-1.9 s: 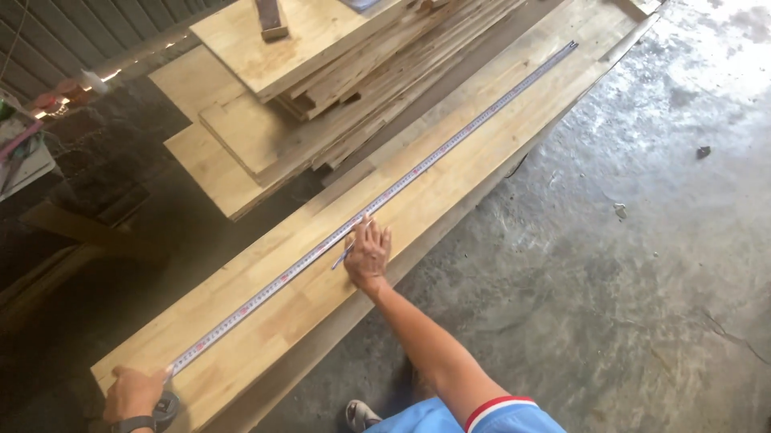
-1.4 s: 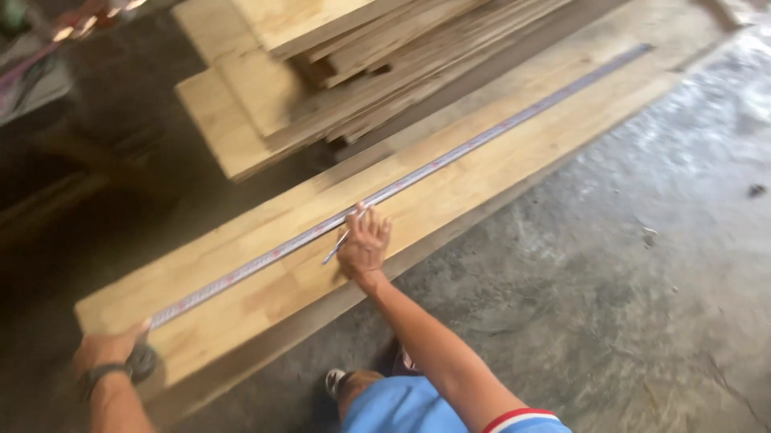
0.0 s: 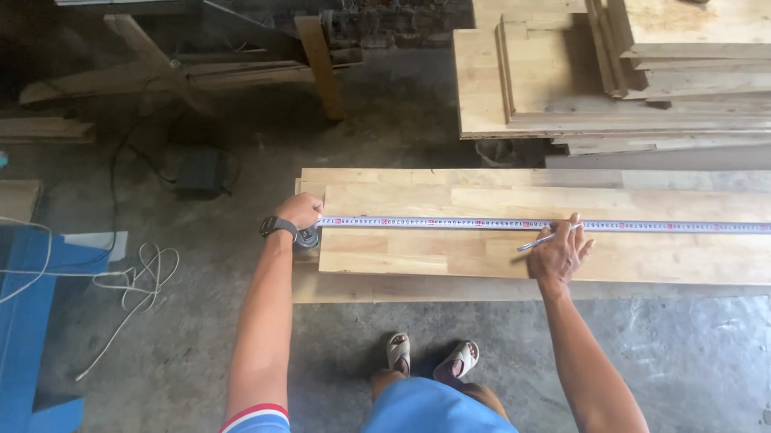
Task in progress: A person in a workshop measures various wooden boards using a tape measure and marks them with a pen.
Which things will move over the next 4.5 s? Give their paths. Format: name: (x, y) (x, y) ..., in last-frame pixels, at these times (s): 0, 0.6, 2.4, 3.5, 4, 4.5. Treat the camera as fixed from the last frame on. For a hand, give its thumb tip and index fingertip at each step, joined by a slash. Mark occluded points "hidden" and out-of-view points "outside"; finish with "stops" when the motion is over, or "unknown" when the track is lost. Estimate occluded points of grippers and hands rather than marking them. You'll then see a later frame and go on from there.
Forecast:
green and black tape measure: (308, 236) (308, 233) (352, 216) (365, 227) (363, 229) (324, 227)

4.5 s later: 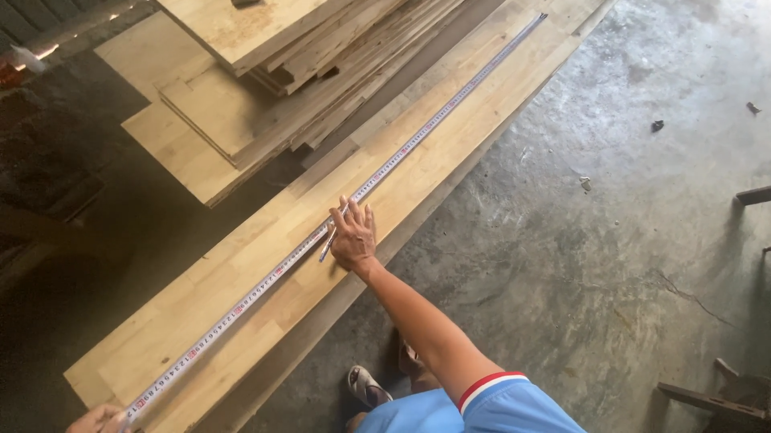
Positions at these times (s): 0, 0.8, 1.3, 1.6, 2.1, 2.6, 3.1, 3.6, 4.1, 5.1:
green and black tape measure: (130, 415) (369, 360) (435, 274) (410, 274) (458, 195) (469, 156) (446, 169) (453, 169) stops
blue and white pen: (330, 239) (528, 167) (517, 179) (552, 141) (545, 181) (633, 268) (596, 152) (493, 80) stops
left hand: (110, 414)/(110, 418) (389, 327)/(384, 330) (437, 247)/(438, 266) (402, 257)/(404, 267) (469, 164)/(467, 180) (478, 129)/(477, 142) (458, 142)/(442, 155) stops
right hand: (328, 224)/(329, 212) (508, 149)/(500, 147) (495, 166)/(487, 178) (539, 123)/(529, 126) (540, 162)/(530, 162) (636, 241)/(624, 238) (566, 139)/(559, 138) (481, 99)/(483, 101) (474, 91)/(470, 92) (473, 103)/(478, 103)

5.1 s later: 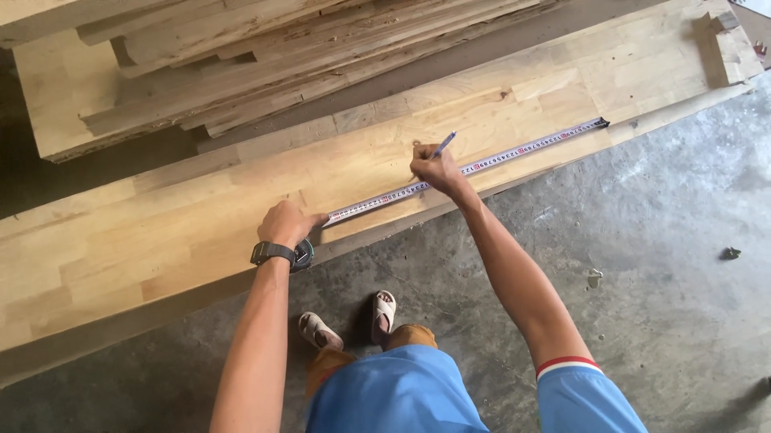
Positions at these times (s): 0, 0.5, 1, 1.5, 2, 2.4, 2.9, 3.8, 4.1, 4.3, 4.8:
green and black tape measure: (301, 253) (303, 253) (303, 257) (307, 253) (304, 259) (311, 236) (299, 233) (302, 244) (304, 250) (303, 249) (302, 286)
blue and white pen: (442, 147) (420, 167) (414, 169) (424, 170) (458, 169) (478, 174) (472, 161) (476, 174) (478, 180) (478, 177) (561, 191)
left hand: (329, 220)/(307, 227) (330, 220)/(306, 226) (332, 225)/(307, 224) (333, 223)/(307, 217) (332, 226)/(307, 222) (329, 202)/(309, 201) (324, 203)/(308, 205) (329, 216)/(309, 214) (330, 221)/(308, 221) (330, 221)/(307, 220) (339, 248)/(321, 263)
right hand: (410, 166)/(414, 169) (391, 183)/(393, 185) (388, 187)/(394, 187) (397, 185)/(402, 186) (419, 160)/(416, 157) (465, 164)/(475, 146) (462, 156)/(473, 134) (474, 164)/(478, 148) (475, 170)/(479, 154) (473, 169)/(479, 152) (571, 182)/(575, 170)

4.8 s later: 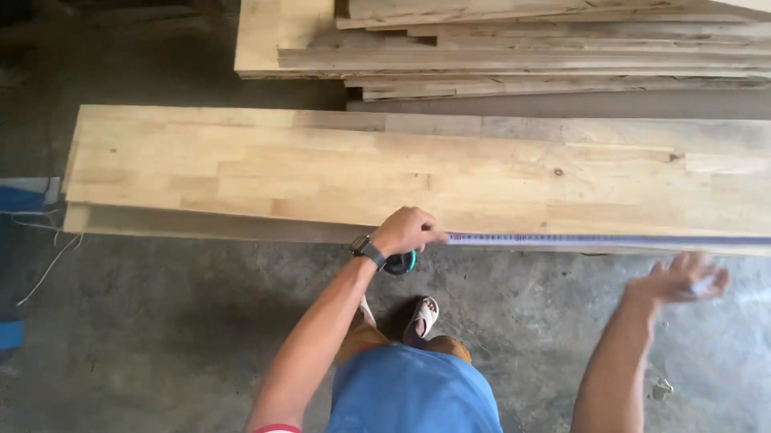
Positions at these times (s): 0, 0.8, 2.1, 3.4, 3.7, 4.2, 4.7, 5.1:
green and black tape measure: (401, 259) (179, 245) (241, 351) (403, 207) (401, 208) (386, 218) (301, 280) (259, 261)
blue and white pen: (701, 284) (584, 282) (323, 274) (406, 218) (404, 219) (388, 229) (316, 280) (468, 290)
left hand: (448, 239)/(427, 246) (222, 227)/(205, 240) (242, 330)/(246, 332) (230, 183)/(229, 179) (187, 175)/(187, 163) (150, 174)/(104, 191) (299, 263)/(311, 266) (286, 240)/(291, 251)
right hand: (722, 279)/(728, 269) (586, 248)/(578, 237) (306, 251)/(307, 250) (389, 209)/(393, 196) (390, 213)/(391, 197) (370, 223)/(374, 209) (283, 267)/(313, 250) (461, 264)/(476, 259)

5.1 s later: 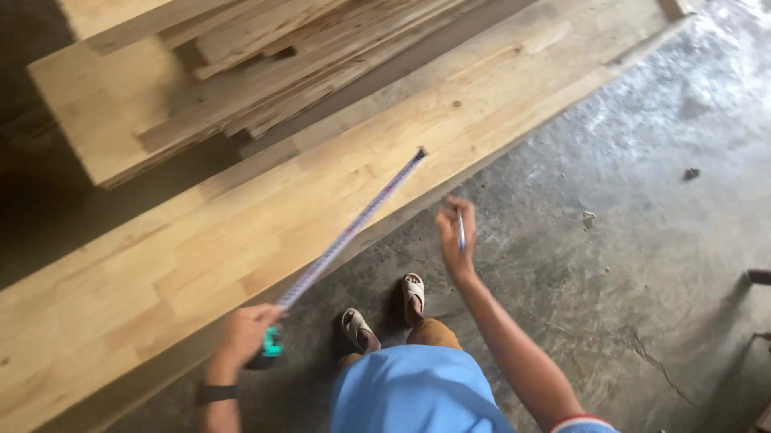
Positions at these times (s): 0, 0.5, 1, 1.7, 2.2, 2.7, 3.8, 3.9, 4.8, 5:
green and black tape measure: (266, 346) (263, 290) (261, 284) (256, 282) (205, 337) (207, 319) (207, 316) (210, 315) (199, 324) (197, 326)
blue and white pen: (460, 230) (469, 161) (462, 136) (443, 141) (456, 137) (460, 135) (465, 136) (467, 138) (462, 140) (451, 147)
left hand: (277, 309)/(287, 315) (285, 258)/(286, 272) (286, 252)/(288, 271) (286, 253)/(282, 271) (229, 296)/(185, 323) (224, 286)/(191, 306) (220, 292)/(191, 293) (221, 293)/(191, 292) (223, 291)/(185, 309) (223, 291)/(189, 313)
right hand: (441, 215)/(449, 203) (441, 157)/(446, 152) (441, 143)/(449, 139) (431, 153)/(438, 142) (445, 147)/(451, 137) (447, 144)/(453, 136) (450, 141)/(456, 134) (452, 142)/(457, 135) (443, 143)/(449, 140) (441, 147)/(447, 142)

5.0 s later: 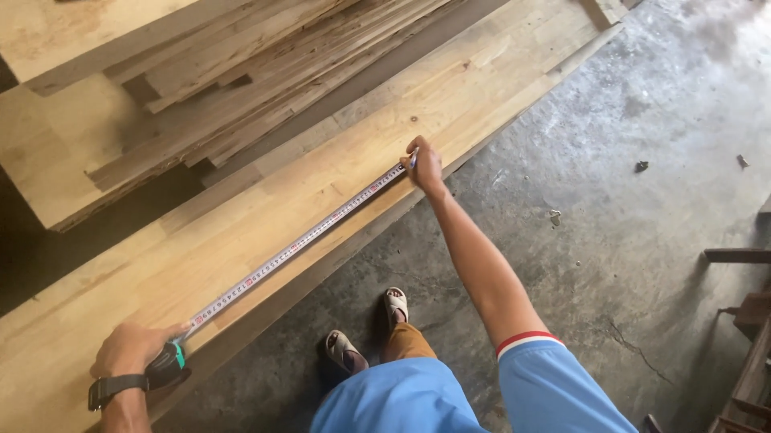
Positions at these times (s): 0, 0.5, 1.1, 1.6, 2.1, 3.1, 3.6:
green and black tape measure: (166, 363) (165, 362) (176, 360) (180, 357) (178, 362) (418, 270) (483, 228)
blue and white pen: (413, 158) (409, 172) (419, 170) (420, 167) (419, 171) (460, 228) (484, 230)
left hand: (193, 324)/(157, 352) (191, 324)/(162, 354) (191, 328)/(156, 335) (189, 331)/(161, 335) (191, 332)/(158, 336) (389, 259)/(397, 256) (396, 224)/(403, 222)
right hand: (404, 158)/(409, 154) (403, 159)/(408, 157) (415, 155)/(416, 153) (416, 155)/(417, 152) (415, 160)/(415, 155) (446, 239)/(435, 221) (485, 236)/(454, 233)

